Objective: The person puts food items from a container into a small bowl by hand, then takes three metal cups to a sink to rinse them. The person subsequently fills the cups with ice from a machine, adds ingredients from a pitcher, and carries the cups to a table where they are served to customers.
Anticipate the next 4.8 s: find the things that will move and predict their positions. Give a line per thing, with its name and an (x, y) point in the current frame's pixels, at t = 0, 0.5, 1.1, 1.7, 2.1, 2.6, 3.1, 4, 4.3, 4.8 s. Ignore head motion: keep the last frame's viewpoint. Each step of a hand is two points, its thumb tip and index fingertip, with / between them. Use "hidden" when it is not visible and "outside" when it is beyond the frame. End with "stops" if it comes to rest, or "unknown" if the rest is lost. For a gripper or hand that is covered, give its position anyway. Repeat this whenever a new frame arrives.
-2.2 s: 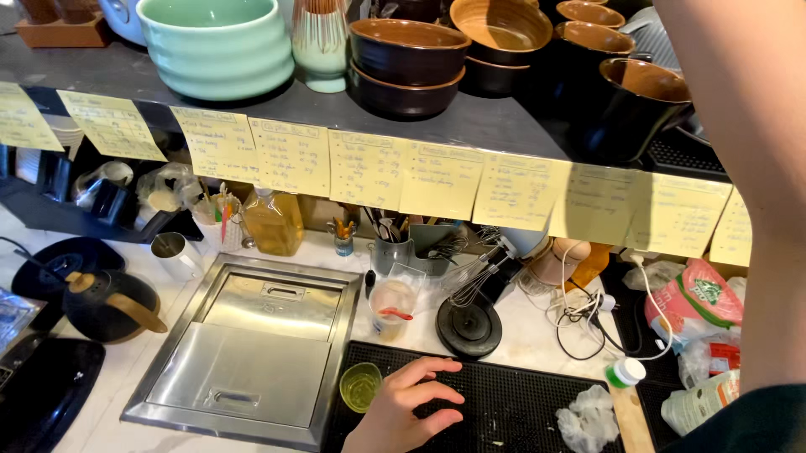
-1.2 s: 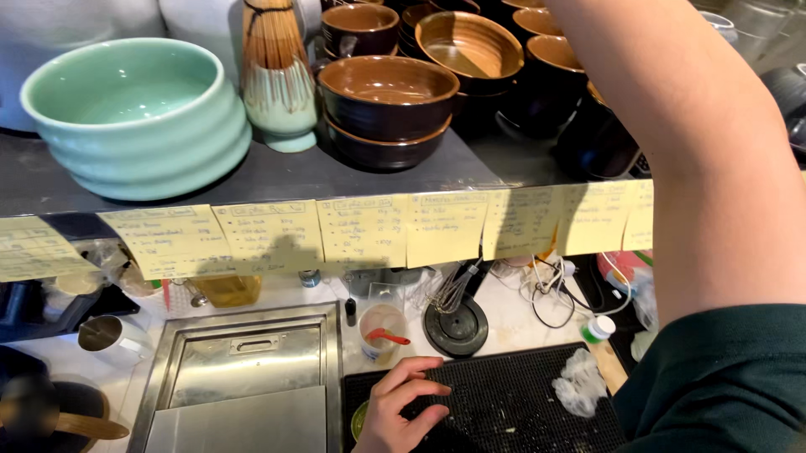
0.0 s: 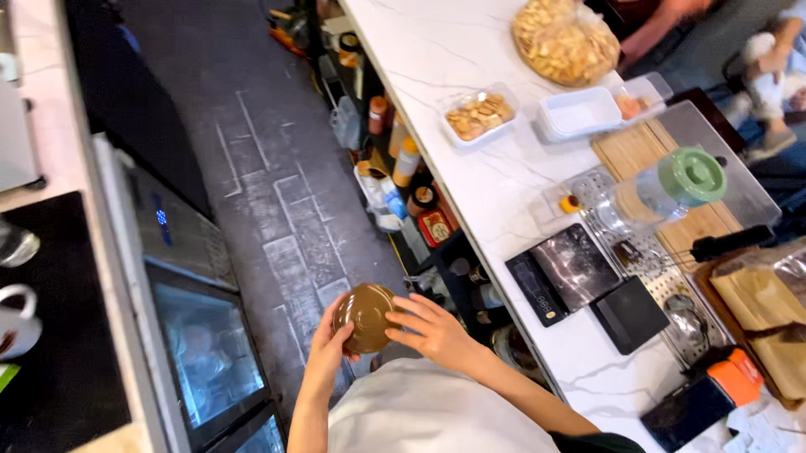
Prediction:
small brown ceramic dish: (366, 317) (382, 172) (426, 104) (435, 99) (438, 85) stops
white plastic tub of biscuits: (479, 117) (479, 117) (477, 114) (482, 103) (476, 112) (486, 114) (483, 128) (479, 143) stops
clear plastic lid: (479, 115) (479, 115) (478, 112) (483, 102) (477, 109) (487, 111) (484, 128) (479, 145) stops
left hand: (351, 323)/(346, 296) (373, 158)/(374, 141) (423, 81)/(429, 73) (435, 74)/(441, 68) (443, 59)/(442, 60) (461, 109)/(463, 110) (458, 120)/(455, 120) (447, 133)/(443, 137) (442, 135)/(440, 140) (439, 135)/(436, 141)
right hand: (406, 343)/(390, 333) (432, 171)/(441, 155) (462, 127)/(497, 137) (453, 110)/(507, 118) (463, 138)/(498, 116) (467, 127)/(490, 118) (441, 117)/(481, 103) (438, 123)/(477, 109) (435, 125)/(473, 110) (436, 116)/(475, 110)

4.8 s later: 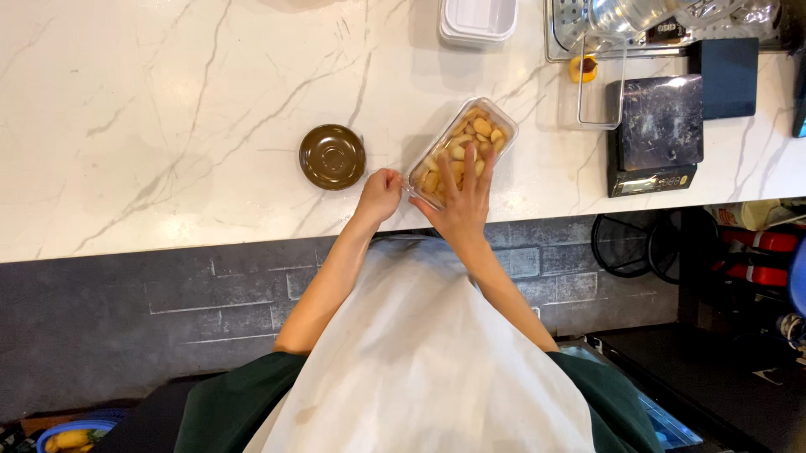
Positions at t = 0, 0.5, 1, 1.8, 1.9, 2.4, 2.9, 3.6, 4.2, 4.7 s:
white plastic tub of biscuits: (462, 152) (459, 157) (459, 157) (448, 166) (440, 168) (439, 166) (440, 168) (406, 174) (413, 178) (427, 166)
clear plastic lid: (462, 151) (537, 139) (561, 103) (528, 98) stops
left hand: (399, 177)/(400, 182) (353, 195)/(356, 196) (369, 219)/(372, 201) (404, 212)/(408, 209) (402, 211)/(404, 214) (343, 250)/(345, 245) (393, 194)/(387, 187) (351, 196)/(357, 198) (352, 193)/(360, 199) (346, 240)/(316, 216)
right hand: (410, 201)/(441, 155) (493, 177)/(565, 146) (574, 146)/(579, 137) (458, 197)/(454, 192) (451, 205)/(445, 201) (516, 176)/(516, 171) (501, 159)/(496, 160) (478, 164)/(477, 164) (481, 160)/(449, 157) (496, 158)/(467, 150)

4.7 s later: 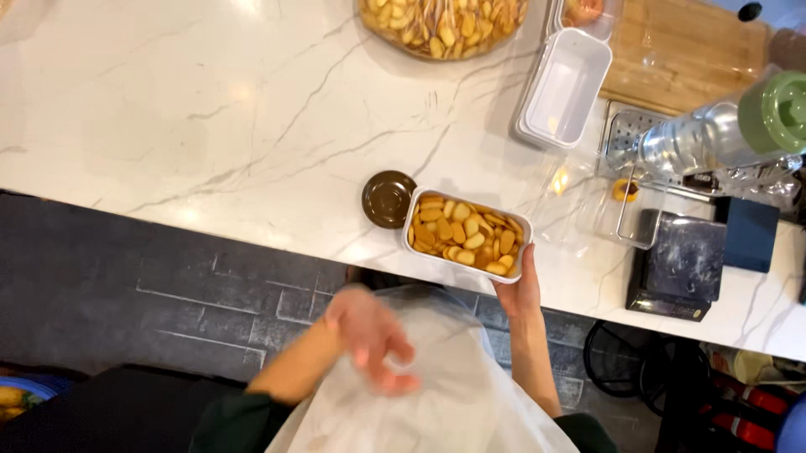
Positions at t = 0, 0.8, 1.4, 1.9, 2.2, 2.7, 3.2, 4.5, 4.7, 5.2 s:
white plastic tub of biscuits: (467, 235) (411, 219) (362, 232) (359, 229) (355, 221) (357, 222) (353, 222) (342, 223) (346, 222) (353, 226)
pinch of small golden biscuits: hidden hidden hidden hidden hidden hidden (351, 214) (387, 199) (389, 206) hidden
left hand: (390, 280)/(372, 251) (413, 247)/(394, 215) (336, 232)/(340, 208) (337, 223)/(345, 203) (334, 216)/(343, 199) (335, 215)/(346, 199) (331, 215)/(343, 201) (316, 218)/(329, 204) (323, 218)/(333, 202) (332, 220)/(341, 200)
right hand: (533, 248)/(506, 232) (469, 257)/(459, 235) (440, 209)/(443, 206) (396, 202)/(399, 198) (377, 224)/(380, 215) (365, 238)/(356, 224) (358, 228)/(346, 213) (392, 205)/(387, 190) (380, 209)/(376, 191) (363, 217)/(351, 197)

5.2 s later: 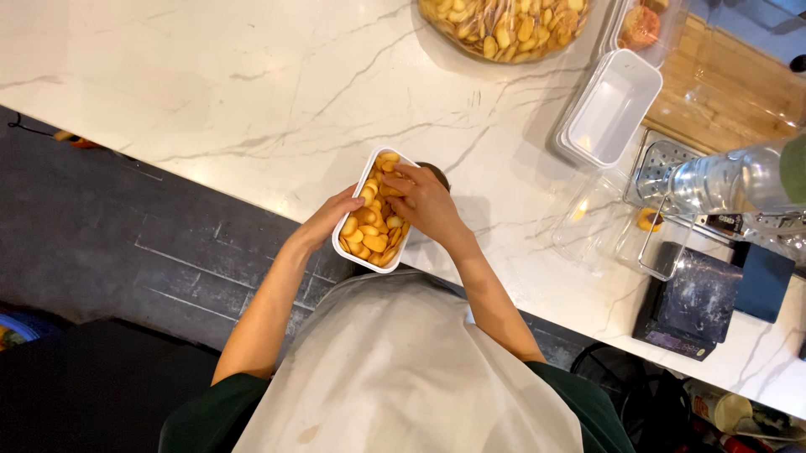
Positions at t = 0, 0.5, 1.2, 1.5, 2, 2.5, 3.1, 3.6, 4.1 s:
white plastic tub of biscuits: (380, 210) (379, 212) (369, 214) (370, 212) (377, 219) (375, 215) (372, 208) (377, 211) (363, 209)
pinch of small golden biscuits: hidden (390, 184) (426, 185) (425, 183) hidden hidden hidden hidden hidden
small oval golden biscuit: hidden hidden hidden hidden (394, 176) (418, 167) (429, 179) stops
left hand: (362, 201)/(371, 183) (362, 203)/(371, 186) (348, 208)/(357, 191) (349, 208)/(356, 188) (362, 212)/(372, 193) (355, 211)/(365, 193) (350, 205)/(357, 184) (356, 207)/(364, 186) (340, 206)/(349, 189)
right hand: (394, 202)/(385, 179) (397, 196)/(390, 180) (432, 184)/(431, 169) (427, 184)/(425, 170) (399, 190)/(396, 178) (423, 178)/(422, 167) (397, 219)/(392, 210) (389, 217)/(381, 209) (437, 190)/(439, 186)

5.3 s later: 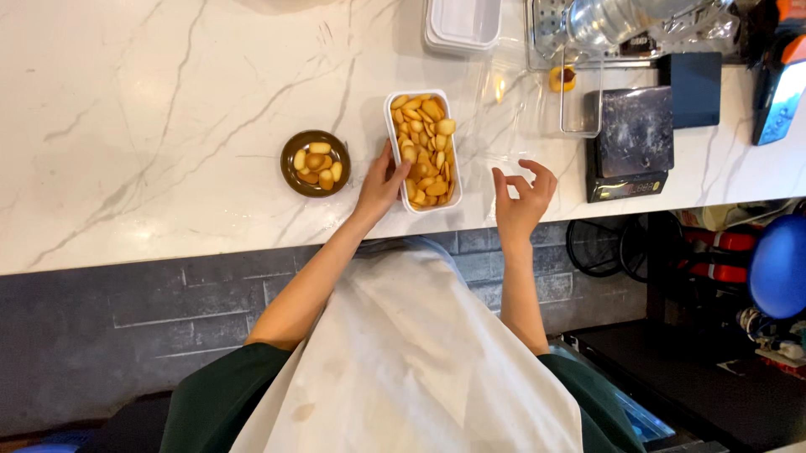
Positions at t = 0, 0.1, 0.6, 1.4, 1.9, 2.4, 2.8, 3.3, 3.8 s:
clear plastic lid: (514, 101) (514, 101) (514, 101) (514, 101) (516, 106) (524, 128) (456, 143) (422, 150) (414, 150)
left hand: (407, 164)/(390, 139) (407, 163)/(390, 140) (340, 196)/(340, 178) (356, 209)/(354, 201) (426, 134)/(441, 125) (387, 180)/(393, 169) (442, 186)/(416, 137) (427, 182)/(385, 132) (410, 178)/(383, 138)
right hand: (492, 171)/(500, 179) (475, 173)/(481, 173) (412, 175)/(415, 167) (470, 152)/(479, 141) (505, 161)/(506, 155) (542, 193)/(547, 191) (479, 206)/(479, 206) (466, 195)/(461, 187) (439, 182)/(453, 160)

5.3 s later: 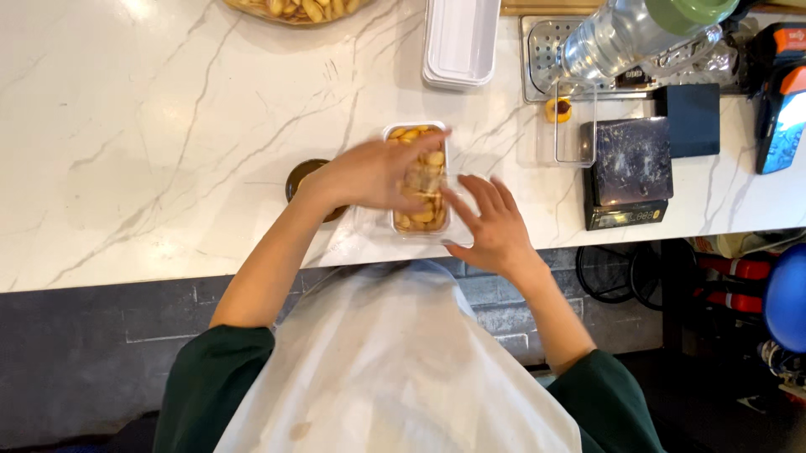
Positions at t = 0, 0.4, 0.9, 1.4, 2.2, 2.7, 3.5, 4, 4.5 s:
white plastic tub of biscuits: (417, 179) (417, 179) (416, 178) (414, 183) (412, 184) (413, 188) (418, 187) (476, 13) (459, 20)
clear plastic lid: (417, 177) (416, 181) (415, 177) (413, 182) (411, 182) (413, 186) (419, 185) (477, 9) (458, 16)
left hand: (419, 206)/(445, 125) (385, 167)/(374, 144) (391, 190)/(384, 169) (394, 203)/(388, 192) (384, 136)/(384, 137) (421, 134)/(420, 132) (416, 221)/(389, 190) (459, 50)/(435, 20) (391, 120)/(386, 119)
right hand: (448, 245)/(444, 188) (419, 209)/(471, 171) (390, 217)/(446, 174) (402, 233)/(441, 176) (405, 238)/(441, 174) (406, 239)/(441, 175) (452, 204)/(453, 197) (496, 59)/(510, 35) (475, 108)/(482, 106)

